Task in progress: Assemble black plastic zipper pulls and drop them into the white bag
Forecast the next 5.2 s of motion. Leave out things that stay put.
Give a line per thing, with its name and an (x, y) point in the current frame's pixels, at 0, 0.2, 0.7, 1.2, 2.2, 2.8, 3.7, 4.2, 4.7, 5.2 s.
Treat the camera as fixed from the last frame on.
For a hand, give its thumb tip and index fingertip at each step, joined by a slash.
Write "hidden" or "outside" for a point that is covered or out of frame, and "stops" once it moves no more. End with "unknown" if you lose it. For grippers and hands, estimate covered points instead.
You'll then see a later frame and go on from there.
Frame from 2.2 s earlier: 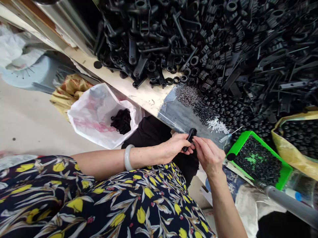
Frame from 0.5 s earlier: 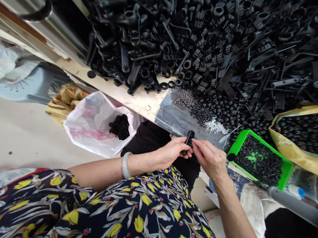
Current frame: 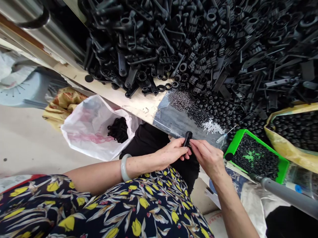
right hand: (193, 145)/(190, 141) (193, 145)/(189, 141) (193, 144)/(191, 144) (193, 143)/(191, 145) (191, 142)/(190, 144) (192, 142)/(189, 143) (191, 141)/(190, 143) (194, 142)/(192, 147) (192, 139)/(190, 141) (192, 146)/(188, 148)

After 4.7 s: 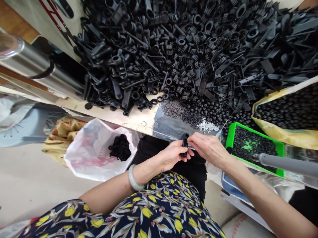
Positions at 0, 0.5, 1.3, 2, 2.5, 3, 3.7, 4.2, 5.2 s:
black plastic zipper pull: (185, 144) (184, 144) (184, 144) (185, 144) (185, 144) (184, 144) (182, 132) (169, 125) (165, 120)
left hand: (190, 150)/(192, 150) (191, 151)/(189, 150) (190, 152)/(192, 150) (190, 153)/(190, 152) (190, 152)/(191, 151) (190, 150)/(192, 150) (190, 140)/(189, 134) (174, 127)/(176, 120) (167, 122)/(166, 116)
right hand: (191, 141)/(190, 144) (193, 147)/(190, 151) (191, 142)/(191, 145) (189, 149)/(190, 150) (190, 145)/(188, 144) (191, 142)/(190, 145) (204, 142)/(199, 140) (193, 137)/(187, 136) (223, 167)/(220, 165)

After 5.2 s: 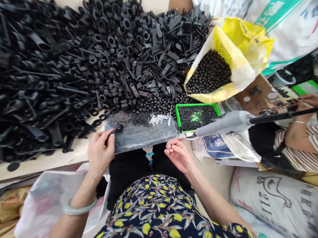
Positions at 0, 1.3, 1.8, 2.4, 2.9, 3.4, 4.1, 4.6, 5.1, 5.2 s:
small white adhesive bandage: hidden hidden hidden (186, 146) (182, 153) (175, 156) (169, 165) (153, 154) (160, 156) (161, 157)
left hand: (113, 135)/(114, 129) (120, 134)/(107, 125) (117, 134)/(102, 126) (163, 162)/(168, 157) (182, 165)/(185, 150) (177, 156)/(177, 157) (171, 151)/(167, 158) (150, 146)/(152, 149) (159, 146)/(162, 148) (160, 146)/(164, 149)

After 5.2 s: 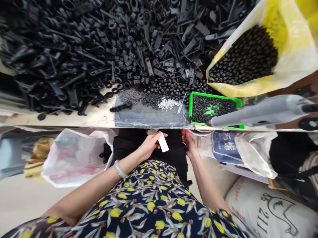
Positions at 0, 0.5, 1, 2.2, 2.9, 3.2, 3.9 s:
small white adhesive bandage: (162, 142) (154, 144) (147, 144) (151, 143) (152, 144) (148, 140) (151, 143)
left hand: (163, 131)/(167, 135) (152, 132)/(160, 135) (148, 136)/(148, 142) (151, 139)/(148, 139) (150, 139)/(148, 138) (145, 138)/(143, 136) (142, 138)/(141, 137)
right hand: (187, 131)/(182, 134) (154, 142)/(154, 147) (147, 143)/(149, 147) (152, 141)/(150, 141) (150, 140)/(149, 140) (150, 142)/(149, 142) (159, 146)/(160, 149)

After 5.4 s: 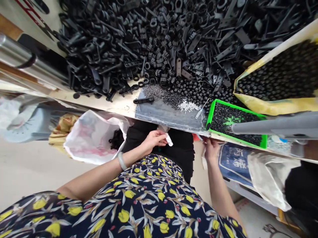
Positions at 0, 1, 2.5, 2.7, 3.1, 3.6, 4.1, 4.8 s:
small white adhesive bandage: (168, 139) (166, 137) (177, 139) (176, 139) (175, 140) (170, 138) stops
left hand: (170, 134)/(167, 136) (165, 135)/(165, 135) (178, 139)/(177, 139) (178, 138)/(176, 139) (174, 139)/(175, 140) (170, 138)/(171, 140) (171, 138)/(170, 139) (169, 137)/(168, 141)
right hand: (206, 134)/(205, 134) (168, 139)/(168, 137) unknown

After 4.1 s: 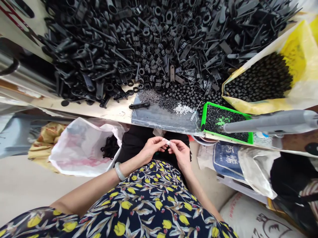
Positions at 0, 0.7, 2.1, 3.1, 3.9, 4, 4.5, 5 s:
small white adhesive bandage: (167, 141) (165, 142) (167, 142) (166, 145) (161, 142) (159, 141) (165, 144) (165, 142)
left hand: (168, 142)/(167, 143) (166, 141)/(165, 145) (169, 142)/(167, 145) (166, 145)/(169, 147) (158, 137)/(156, 139) (155, 134)/(153, 136) (164, 144)/(160, 145) (163, 141)/(162, 141)
right hand: (170, 143)/(170, 142) (166, 145)/(165, 143) (168, 144)/(167, 146) (167, 146)/(166, 147) (165, 148)/(164, 150) (165, 148)/(165, 150) (169, 145)/(168, 143) (168, 144)/(169, 137)

